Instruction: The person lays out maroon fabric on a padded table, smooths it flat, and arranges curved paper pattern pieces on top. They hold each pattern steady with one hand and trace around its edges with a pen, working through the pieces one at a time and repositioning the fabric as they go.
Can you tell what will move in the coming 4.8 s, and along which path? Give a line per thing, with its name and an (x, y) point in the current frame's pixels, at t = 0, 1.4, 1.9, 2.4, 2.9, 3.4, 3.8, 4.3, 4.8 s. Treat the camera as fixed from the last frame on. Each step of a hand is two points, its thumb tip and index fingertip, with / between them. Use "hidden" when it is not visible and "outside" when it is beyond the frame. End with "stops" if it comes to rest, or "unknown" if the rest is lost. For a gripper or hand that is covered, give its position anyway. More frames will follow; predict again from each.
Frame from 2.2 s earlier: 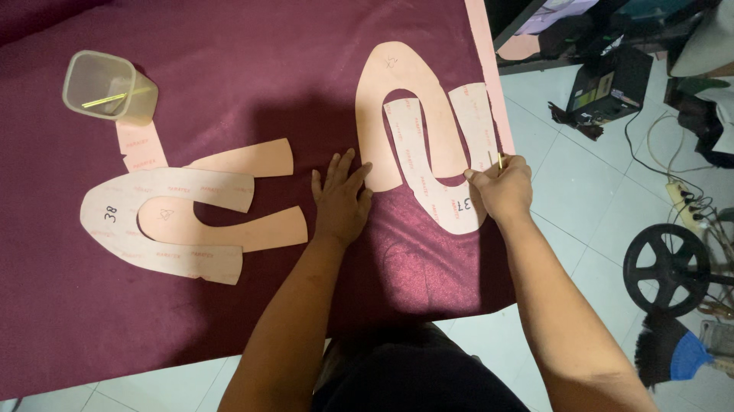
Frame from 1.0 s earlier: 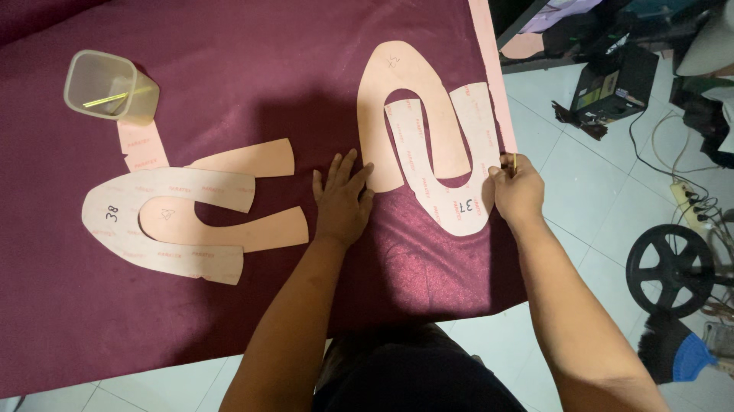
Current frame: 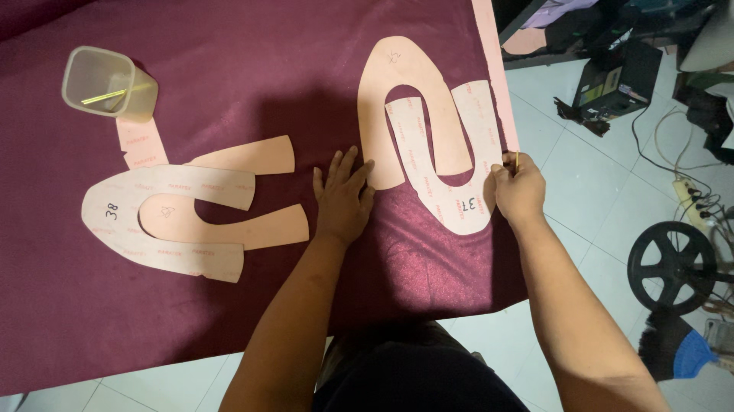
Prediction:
yellow pen: (516, 161) (525, 166) (485, 167) (484, 167) (483, 167) (484, 167) (486, 165) (513, 167) (522, 165)
left hand: (372, 190)/(370, 163) (404, 258)/(408, 227) (386, 209)/(373, 177) (375, 204)/(370, 174) (375, 197)/(368, 174) (375, 197)/(369, 176) (379, 199)/(371, 176) (411, 217)/(409, 188) (411, 215)/(412, 186)
right hand: (495, 163)/(504, 158) (511, 160)/(522, 161) (470, 171)/(481, 155) (469, 173)/(480, 156) (470, 172)/(478, 157) (472, 170)/(478, 157) (473, 169)/(479, 156) (500, 164)/(504, 153) (505, 164)/(498, 156)

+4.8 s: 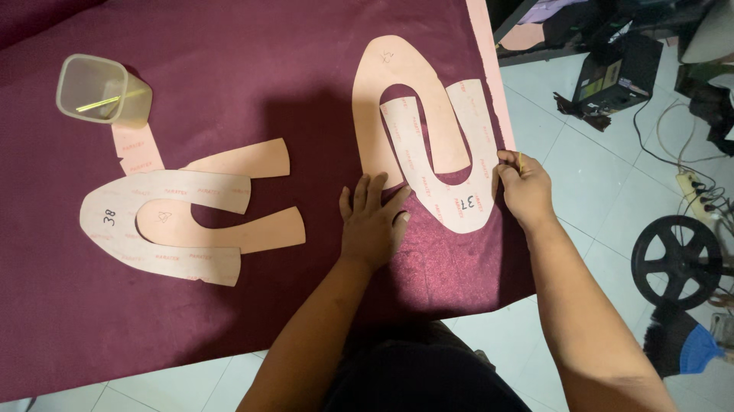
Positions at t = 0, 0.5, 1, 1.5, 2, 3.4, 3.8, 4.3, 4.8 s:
yellow pen: (518, 164) (511, 163) (512, 164) (511, 165) (482, 171) (514, 163) (504, 157) (480, 162) (482, 162)
left hand: (408, 216)/(408, 187) (406, 217)/(406, 189) (407, 218)/(408, 190) (407, 219)/(409, 191) (399, 209)/(395, 177) (387, 199)/(402, 179) (387, 196)/(403, 178) (377, 182)/(381, 164) (381, 170)/(353, 162)
right hand: (501, 163)/(494, 154) (488, 166)/(497, 155) (489, 165)/(498, 154) (489, 169)/(499, 156) (467, 176)/(473, 158) (480, 169)/(497, 158) (480, 171)/(494, 154) (458, 173)/(471, 155) (458, 173)/(471, 156)

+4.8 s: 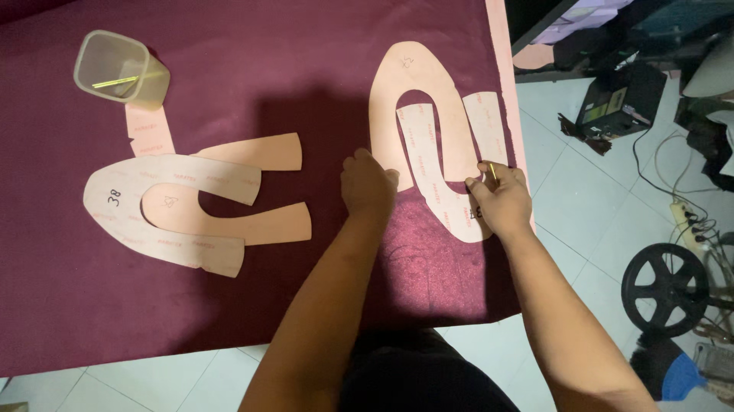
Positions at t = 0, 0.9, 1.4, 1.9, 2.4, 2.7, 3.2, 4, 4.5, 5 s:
yellow pen: (492, 173) (491, 172) (483, 161) (489, 162) (489, 164) (491, 163) (490, 163) (521, 173) (523, 179) (523, 180)
left hand: (392, 172)/(365, 162) (392, 173)/(368, 165) (392, 172)/(371, 170) (390, 174)/(368, 171) (391, 181)/(373, 168) (390, 190)/(372, 159) (381, 192)/(371, 159) (393, 189)/(411, 168) stops
right hand: (468, 182)/(482, 166) (469, 180)/(481, 167) (461, 174)/(480, 162) (459, 175)/(477, 155) (460, 175)/(477, 156) (461, 177)/(479, 157) (461, 179)/(477, 159) (489, 178)/(511, 168) (493, 181)/(503, 170) (493, 182)/(504, 171)

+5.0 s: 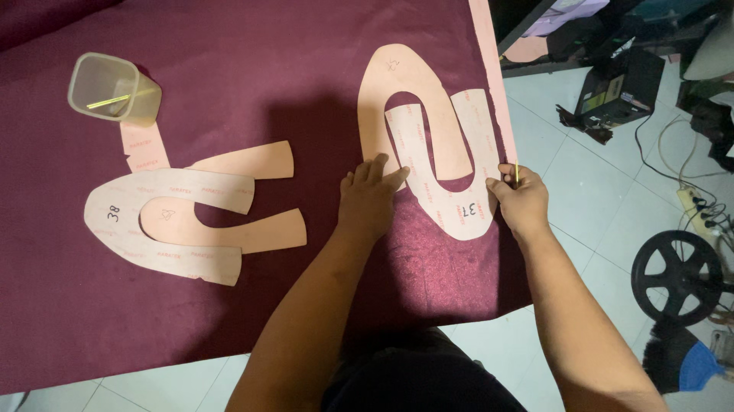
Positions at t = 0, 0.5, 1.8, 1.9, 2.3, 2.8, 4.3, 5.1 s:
yellow pen: (516, 174) (518, 175) (499, 183) (499, 183) (503, 177) (509, 172) (498, 167) (500, 170)
left hand: (386, 192)/(405, 170) (386, 189)/(406, 168) (411, 196)/(396, 158) (409, 197)/(396, 159) (410, 195)/(397, 157) (411, 196)/(398, 159) (411, 197)/(431, 166) (378, 241)/(371, 205)
right hand: (487, 178)/(497, 166) (487, 178)/(496, 167) (497, 188)/(495, 183) (498, 188)/(495, 183) (505, 180)/(501, 174) (491, 176)/(497, 162) (466, 177)/(505, 163) (467, 176)/(505, 163)

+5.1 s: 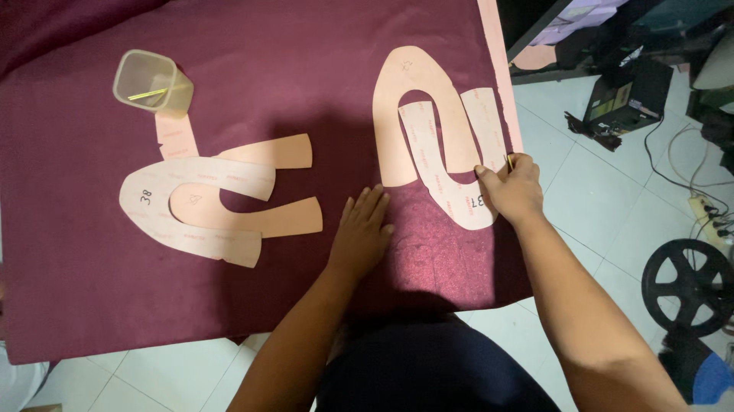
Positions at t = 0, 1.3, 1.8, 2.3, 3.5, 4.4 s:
yellow pen: (508, 162) (508, 129) (509, 206) (507, 203) (471, 156) (510, 154)
left hand: (391, 228)/(386, 194) (415, 210)/(410, 180) (415, 213)/(414, 180) (414, 212)/(415, 181) (393, 183)/(388, 164) (394, 183)/(392, 162)
right hand: (476, 168)/(513, 157) (494, 135)/(498, 132) (484, 233)/(510, 198) (482, 228)/(509, 196) (449, 172)/(476, 144) (494, 158)/(512, 144)

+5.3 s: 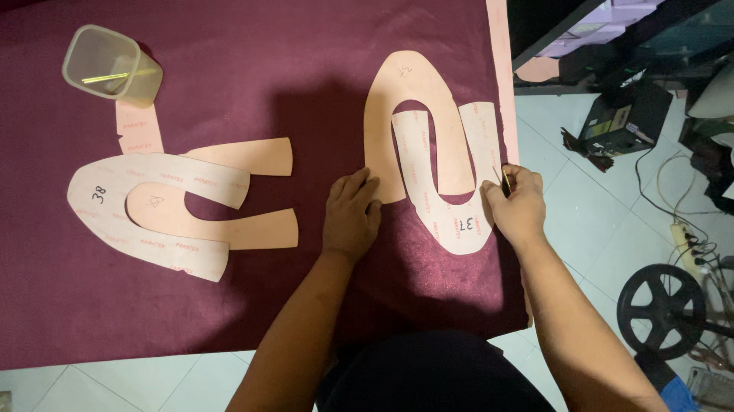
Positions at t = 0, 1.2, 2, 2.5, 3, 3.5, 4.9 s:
yellow pen: (506, 182) (482, 178) (499, 179) (485, 182) stops
left hand: (376, 203)/(376, 180) (377, 204)/(380, 182) (393, 204)/(405, 188) (380, 203)/(392, 181) (373, 203)/(376, 178) (373, 204)/(380, 181) (372, 198)/(383, 183)
right hand: (487, 184)/(508, 170) (463, 185)/(482, 173) (479, 176)/(500, 169) (463, 194)/(478, 177) stops

